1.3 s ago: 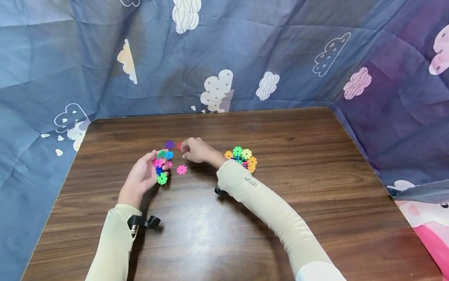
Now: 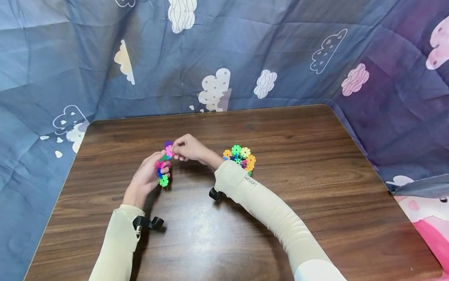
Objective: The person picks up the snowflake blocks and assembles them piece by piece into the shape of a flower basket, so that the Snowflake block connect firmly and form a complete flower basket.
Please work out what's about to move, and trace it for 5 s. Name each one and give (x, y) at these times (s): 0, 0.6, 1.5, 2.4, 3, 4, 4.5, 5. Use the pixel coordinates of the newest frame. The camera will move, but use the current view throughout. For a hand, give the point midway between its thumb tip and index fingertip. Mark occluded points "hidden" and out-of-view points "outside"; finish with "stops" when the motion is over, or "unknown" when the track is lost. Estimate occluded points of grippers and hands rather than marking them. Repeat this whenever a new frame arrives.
multicolored snowflake block chain: (162, 170) (161, 172) (160, 170) (159, 170) (162, 171) (160, 169) (152, 176) (152, 179)
pink snowflake block: (169, 151) (168, 157) (164, 155) (162, 153) (166, 155) (165, 156) (154, 160) (152, 163)
red snowflake block: hidden hidden (178, 145) (170, 148) (172, 149) (169, 151) (158, 155) (156, 157)
left hand: (173, 154) (174, 158) (171, 151) (172, 151) (173, 153) (174, 153) (163, 154) (161, 156)
right hand: (180, 152) (181, 157) (185, 145) (180, 150) (180, 153) (180, 154) (171, 151) (175, 150)

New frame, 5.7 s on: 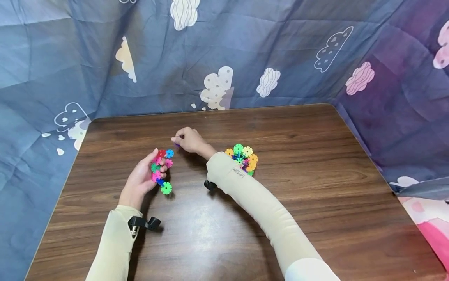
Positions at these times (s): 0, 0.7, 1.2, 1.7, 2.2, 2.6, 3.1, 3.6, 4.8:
multicolored snowflake block chain: (157, 176) (162, 174) (163, 176) (156, 179) (153, 181) (154, 182) (156, 182) (155, 184) (163, 187)
pink snowflake block: (159, 161) (163, 160) (163, 163) (152, 165) (148, 169) (149, 170) (153, 169) (152, 172) (151, 180)
red snowflake block: (162, 154) (167, 154) (167, 158) (155, 158) (150, 161) (151, 162) (153, 162) (154, 165) (150, 170)
purple snowflake block: (177, 145) (171, 148) (172, 151) (159, 151) (155, 154) (155, 154) (159, 155) (160, 158) (152, 163)
pink snowflake block: (169, 163) (169, 163) (169, 163) (169, 163) (166, 164) (167, 152) (165, 150) (165, 154) (159, 157)
left hand: (167, 154) (176, 152) (177, 154) (164, 153) (161, 154) (161, 154) (164, 154) (164, 158) (167, 155)
right hand: (182, 144) (178, 148) (176, 149) (178, 150) (173, 163) (177, 154) (175, 152) (174, 157) (177, 157)

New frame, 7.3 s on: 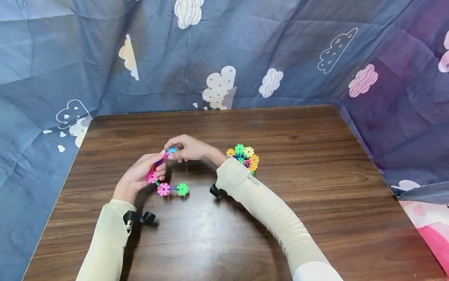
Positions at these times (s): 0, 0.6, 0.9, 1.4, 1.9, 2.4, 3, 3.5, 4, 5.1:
multicolored snowflake block chain: (162, 187) (161, 180) (159, 176) (158, 148) (164, 138) (174, 133) (193, 131) (215, 134) (225, 141) (226, 145)
pink snowflake block: (152, 177) (152, 168) (149, 161) (154, 131) (167, 123) (186, 121) (207, 122) (231, 126) (239, 134) (240, 139)
red snowflake block: (154, 169) (154, 160) (152, 153) (162, 123) (177, 120) (197, 123) (216, 126) (238, 130) (246, 137) (247, 142)
purple snowflake block: (159, 162) (158, 151) (157, 144) (168, 117) (186, 118) (206, 123) (225, 128) (246, 132) (254, 138) (255, 143)
pink snowflake block: (166, 156) (166, 148) (166, 143) (178, 118) (194, 123) (212, 130) (229, 136) (247, 139) (255, 145) (255, 150)
light blue snowflake block: (172, 151) (174, 143) (176, 138) (189, 118) (203, 126) (218, 133) (233, 140) (249, 143) (255, 149) (255, 154)
left hand: (172, 157) (165, 140) (166, 142) (182, 162) (181, 159) (185, 153) (200, 149) (217, 148) (228, 153) (228, 156)
right hand: (175, 153) (174, 150) (175, 143) (188, 120) (204, 127) (221, 134) (239, 141) (256, 143) (263, 148) (263, 153)

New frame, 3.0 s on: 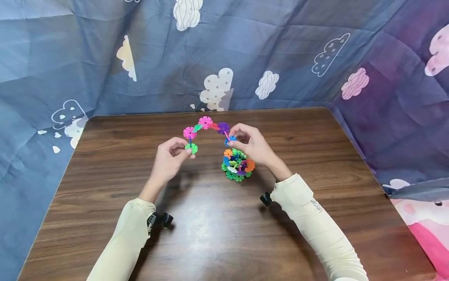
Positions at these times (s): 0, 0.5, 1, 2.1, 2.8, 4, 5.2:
multicolored snowflake block chain: (192, 131) (213, 134) (223, 141) (224, 146) (224, 147) (227, 147) (232, 148)
pink snowflake block: (206, 123) (228, 127) (236, 134) (237, 139) (236, 140) (240, 140) (247, 145)
red snowflake block: (215, 126) (236, 131) (244, 137) (245, 142) (243, 144) (247, 143) (253, 148)
purple snowflake block: (223, 128) (244, 132) (252, 138) (252, 143) (251, 145) (255, 144) (261, 150)
pink snowflake block: (227, 136) (245, 139) (253, 145) (252, 150) (252, 151) (256, 149) (260, 154)
light blue snowflake block: (231, 140) (246, 143) (252, 149) (252, 154) (252, 155) (255, 152) (258, 156)
left hand: (198, 149) (216, 148) (226, 153) (226, 157) (225, 158) (228, 158) (230, 158)
right hand: (237, 141) (254, 144) (260, 149) (260, 153) (260, 154) (265, 151) (268, 157)

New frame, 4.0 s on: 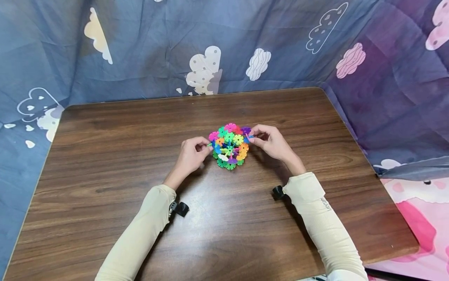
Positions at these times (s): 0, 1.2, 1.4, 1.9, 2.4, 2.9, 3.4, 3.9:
pink snowflake block: (231, 128) (238, 133) (238, 133) (239, 133) (239, 134) (238, 135) (238, 134) hidden
red snowflake block: (238, 130) (244, 135) (244, 136) (245, 136) (245, 137) (244, 137) (245, 136) hidden
purple snowflake block: (246, 131) (253, 137) (253, 139) (253, 139) (253, 140) (252, 140) (253, 138) hidden
right hand: (257, 139) (260, 144) (261, 145) (261, 146) (260, 147) (253, 148) (250, 152) unknown

